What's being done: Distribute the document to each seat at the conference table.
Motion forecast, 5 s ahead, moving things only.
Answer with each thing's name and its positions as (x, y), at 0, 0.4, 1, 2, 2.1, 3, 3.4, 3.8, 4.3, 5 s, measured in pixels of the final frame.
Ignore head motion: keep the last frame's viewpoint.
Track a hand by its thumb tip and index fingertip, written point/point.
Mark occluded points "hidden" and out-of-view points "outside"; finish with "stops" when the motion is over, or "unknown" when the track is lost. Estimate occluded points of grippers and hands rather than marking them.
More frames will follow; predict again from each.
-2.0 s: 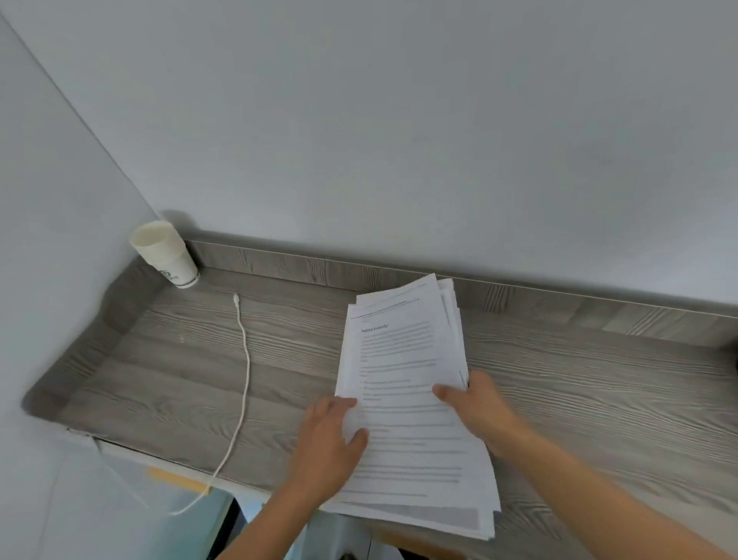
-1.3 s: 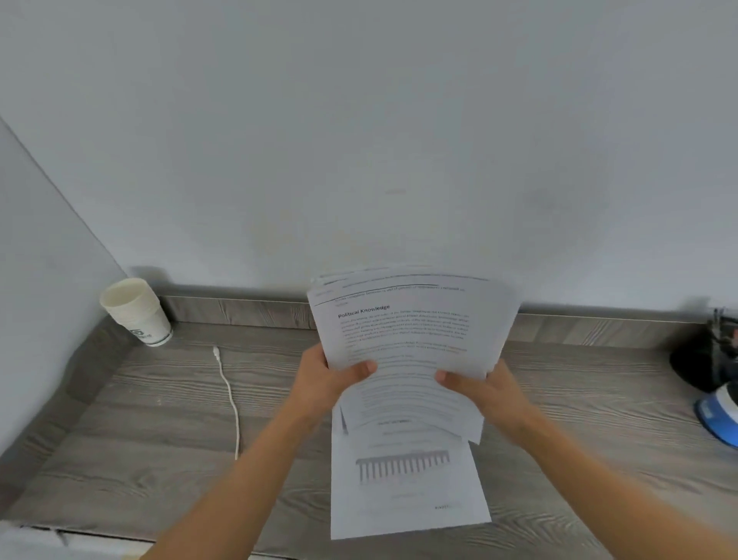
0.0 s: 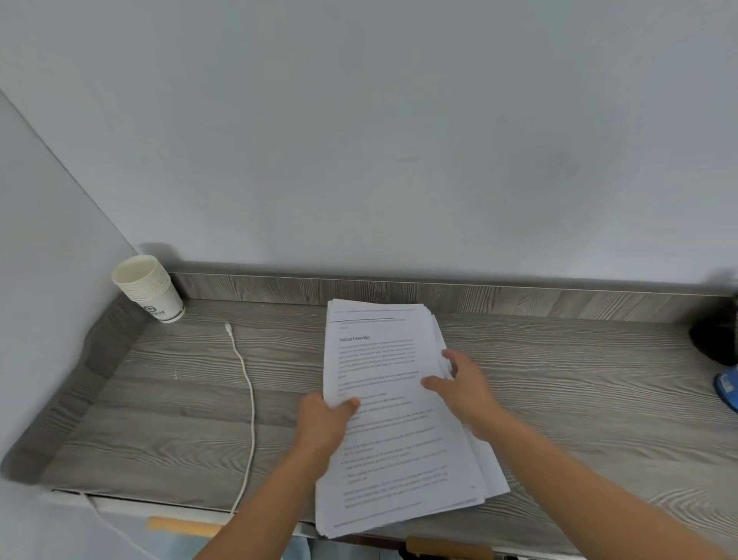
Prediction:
stack of printed documents: (394, 416) (407, 348) (407, 332) outside hidden hidden hidden hidden hidden hidden
left hand: (358, 399)/(357, 395) (369, 355)/(368, 341) (375, 357)/(372, 332) outside unknown
right hand: (422, 376)/(440, 352) (446, 336)/(442, 326) (441, 355)/(438, 333) outside outside unknown

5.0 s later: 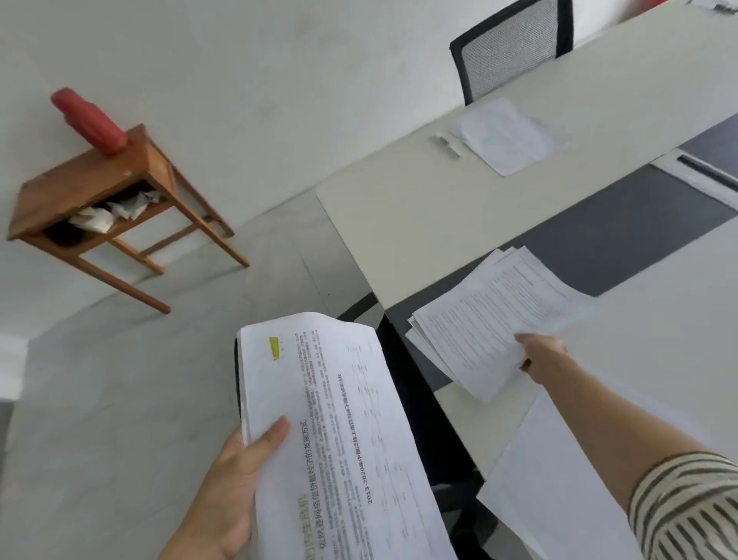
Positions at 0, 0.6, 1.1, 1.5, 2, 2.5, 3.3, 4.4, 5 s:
stack of printed documents: (334, 445) (414, 454) outside outside hidden hidden hidden outside outside
English text handout: (498, 321) (489, 301) stops
left hand: (292, 419)/(294, 404) (359, 405)/(378, 391) outside/(475, 557) outside unknown
right hand: (513, 334)/(521, 339) (466, 458)/(475, 450) outside unknown

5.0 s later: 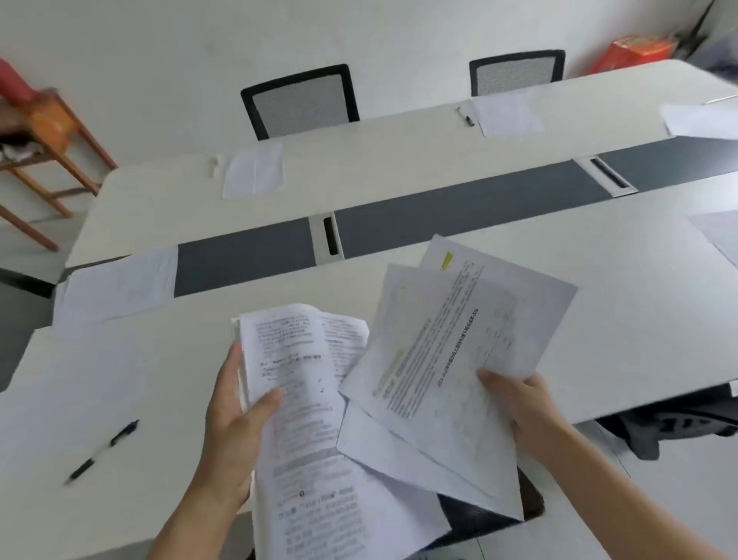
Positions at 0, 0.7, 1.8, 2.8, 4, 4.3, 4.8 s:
stack of printed documents: (311, 445) (185, 399) outside outside outside outside outside
handout with yellow logo: (455, 364) (360, 368) stops
two-column text handout: hidden hidden hidden outside (634, 323) (620, 328) (528, 288)
left hand: (284, 388)/(255, 338) (166, 379)/(173, 357) outside outside (724, 253)/(716, 236) (725, 240)/(689, 235) outside
right hand: (478, 375)/(476, 364) (382, 362)/(391, 348) outside outside outside outside/(737, 257) outside

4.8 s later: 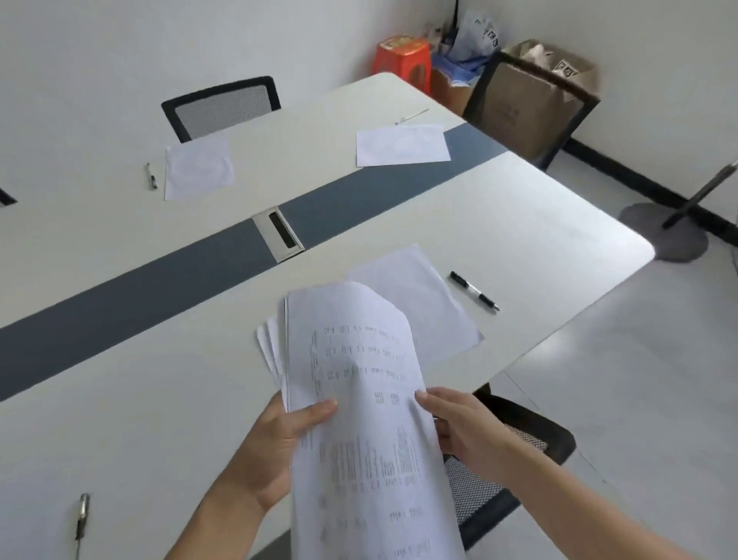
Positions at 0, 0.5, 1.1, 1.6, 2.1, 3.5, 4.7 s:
stack of printed documents: (363, 427) outside outside outside outside (592, 137) (615, 43)
handout with data tables: hidden hidden outside outside outside (471, 167) (466, 199)
left hand: (343, 409)/(350, 378) (677, 393)/(680, 394) outside outside outside/(713, 128) (602, 136)/(590, 152) (610, 30)/(603, 33)
right hand: (414, 397)/(404, 403) outside outside outside outside (466, 140)/(456, 147) (614, 32)/(597, 48)

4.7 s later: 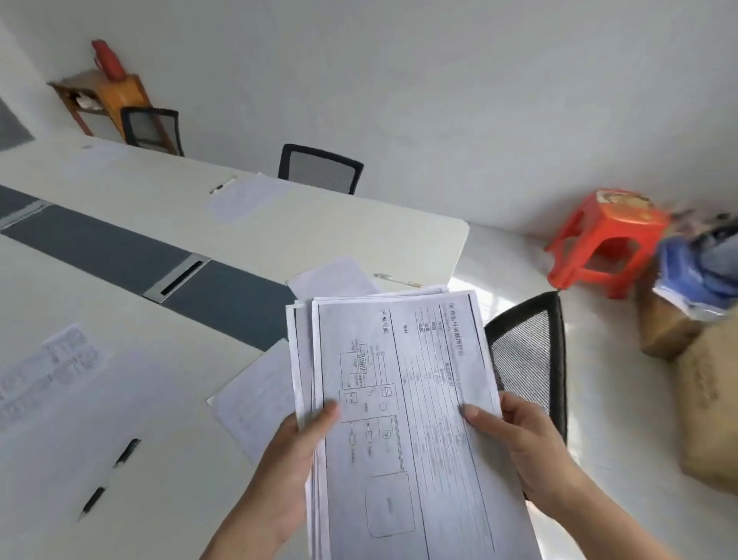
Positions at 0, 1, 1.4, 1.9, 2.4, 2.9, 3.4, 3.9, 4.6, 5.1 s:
stack of printed documents: (409, 433) outside (703, 243) (624, 174) (542, 170) (475, 129) (420, 102) (383, 119) (337, 123) (330, 128)
handout with diagram form: hidden outside outside (698, 164) (602, 122) (510, 82) (441, 51) (392, 60) (335, 49) (303, 74)
left hand: (344, 400)/(359, 394) outside (694, 229)/(698, 224) (621, 157)/(610, 161) (531, 163)/(528, 170) (470, 121)/(464, 131) (417, 96)/(416, 101) (374, 112)/(373, 119) (323, 117)/(327, 121) (315, 124)/(316, 133)
right hand: (461, 419)/(464, 414) outside outside (689, 194)/(684, 199) (583, 150)/(586, 158) (495, 119)/(492, 127) (421, 116)/(414, 125) (371, 125)/(371, 133) (311, 122)/(308, 129) (287, 147)/(289, 150)

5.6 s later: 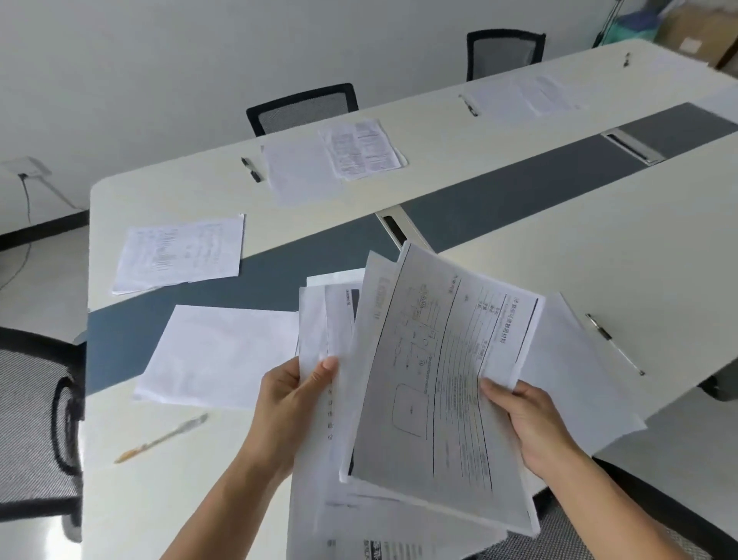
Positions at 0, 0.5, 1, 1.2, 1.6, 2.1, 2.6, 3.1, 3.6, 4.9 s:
stack of printed documents: (323, 421) (257, 429) (236, 466) (270, 444) (594, 514) outside outside outside outside outside
handout with diagram form: (444, 387) (437, 414) (414, 413) (429, 400) (429, 400) (429, 400) hidden hidden hidden hidden
left hand: (334, 359)/(343, 380) (216, 384)/(178, 324) (221, 439)/(227, 424) (274, 429)/(280, 409) (596, 489)/(592, 435) outside outside outside outside outside
right hand: (479, 382)/(476, 392) (488, 407)/(487, 398) (457, 389)/(462, 373) (461, 392)/(475, 379) (631, 488)/(568, 471) outside outside outside outside outside

